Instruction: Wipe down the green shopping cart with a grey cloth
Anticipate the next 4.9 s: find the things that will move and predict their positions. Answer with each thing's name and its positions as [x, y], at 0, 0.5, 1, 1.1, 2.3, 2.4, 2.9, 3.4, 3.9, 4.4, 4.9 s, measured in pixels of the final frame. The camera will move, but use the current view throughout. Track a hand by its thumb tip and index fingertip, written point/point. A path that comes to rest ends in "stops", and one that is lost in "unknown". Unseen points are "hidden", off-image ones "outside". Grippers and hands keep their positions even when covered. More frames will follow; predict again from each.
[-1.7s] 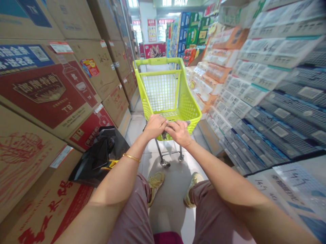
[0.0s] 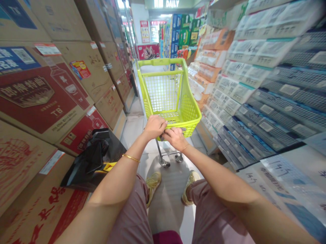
grey cloth: [165, 135] [165, 133] [164, 139] [164, 139] [166, 134] [166, 134] [168, 128] [167, 135] [169, 126] [166, 135] [167, 132]
right hand: [164, 136]/[162, 136] [165, 135]/[163, 135] [165, 138]/[163, 138] [165, 137]/[163, 137] [167, 138]/[165, 138] [167, 138]/[165, 137] [170, 130]/[166, 128] [168, 135]/[166, 135] [171, 130]/[166, 129] [168, 135]/[165, 134] [168, 135]/[165, 134]

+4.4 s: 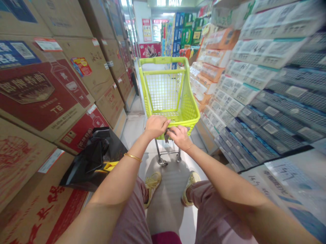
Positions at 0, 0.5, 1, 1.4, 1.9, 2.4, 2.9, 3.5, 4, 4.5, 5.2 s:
green shopping cart: [168, 102] [168, 103] [168, 102] [168, 103] [167, 103] [168, 104] [173, 103] stops
grey cloth: [168, 135] [169, 132] [170, 133] [172, 130] [167, 138] [160, 138] [167, 134] [171, 130] [173, 136] [171, 137] [170, 133]
left hand: [170, 121]/[165, 126] [170, 121]/[166, 126] [170, 121]/[166, 125] [170, 121]/[166, 126] [166, 121]/[161, 127] [158, 121]/[156, 126] [164, 123]/[162, 128] [166, 123]/[164, 127] stops
right hand: [170, 135]/[167, 134] [170, 135]/[167, 133] [172, 130]/[168, 128] [176, 127]/[171, 126] [167, 138]/[165, 136] [160, 136]/[157, 135] [167, 135]/[164, 133] [174, 127]/[170, 124] [168, 142]/[166, 141] [171, 132]/[167, 129] [172, 130]/[169, 127]

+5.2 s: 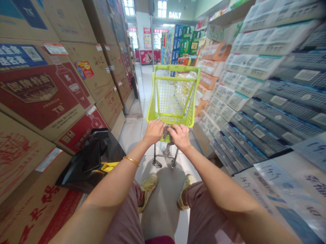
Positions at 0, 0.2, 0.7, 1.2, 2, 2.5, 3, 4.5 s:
grey cloth: [168, 136] [166, 143] [174, 127] [176, 122] [173, 124] [171, 130] [168, 125] [170, 128]
left hand: [165, 125]/[163, 129] [164, 125]/[163, 128] [167, 128]/[165, 128] [175, 134]/[172, 133] [167, 124]/[168, 130] [162, 125]/[163, 127] [158, 122]/[157, 126] [163, 122]/[165, 124]
right hand: [170, 132]/[167, 130] [167, 142]/[165, 141] [180, 124]/[178, 117] [183, 113]/[186, 110] [176, 127]/[172, 117] [173, 137]/[165, 131] [166, 133]/[163, 129] [171, 131]/[166, 127]

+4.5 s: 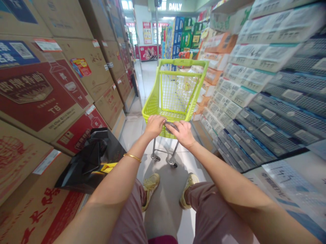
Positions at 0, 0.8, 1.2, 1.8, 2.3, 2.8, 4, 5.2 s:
grey cloth: [171, 127] [172, 127] [173, 137] [175, 129] [176, 124] [180, 120] [168, 123] [171, 125]
right hand: [173, 130]/[167, 126] [174, 131]/[170, 129] [175, 142]/[173, 142] [177, 132]/[172, 130] [181, 128]/[174, 122] [178, 123]/[177, 120] [166, 127]/[166, 122] [173, 128]/[168, 120]

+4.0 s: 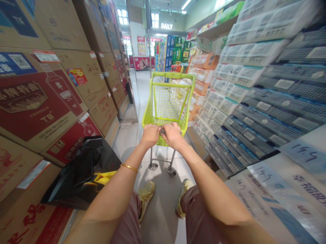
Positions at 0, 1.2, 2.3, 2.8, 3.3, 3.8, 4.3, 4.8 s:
grey cloth: [163, 131] [167, 132] [170, 132] [169, 135] [166, 135] [161, 134] [180, 135] [161, 134]
right hand: [162, 134]/[161, 129] [168, 135]/[163, 128] [168, 135]/[167, 128] [167, 134]/[166, 130] [165, 135]/[164, 130] [158, 134]/[158, 130] [176, 134]/[175, 130] [156, 135]/[157, 131]

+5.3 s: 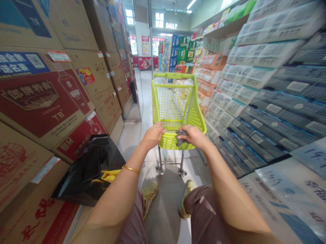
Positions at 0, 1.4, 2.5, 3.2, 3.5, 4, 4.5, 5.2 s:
grey cloth: [181, 137] [169, 137] [176, 133] [170, 130] [164, 133] [180, 133] [166, 134] [165, 133]
right hand: [177, 137]/[177, 133] [166, 136]/[166, 132] [174, 138]/[171, 128] [169, 133]/[166, 126] [165, 138]/[162, 128] [180, 137]/[176, 132] [166, 137]/[165, 133] [165, 136]/[164, 132]

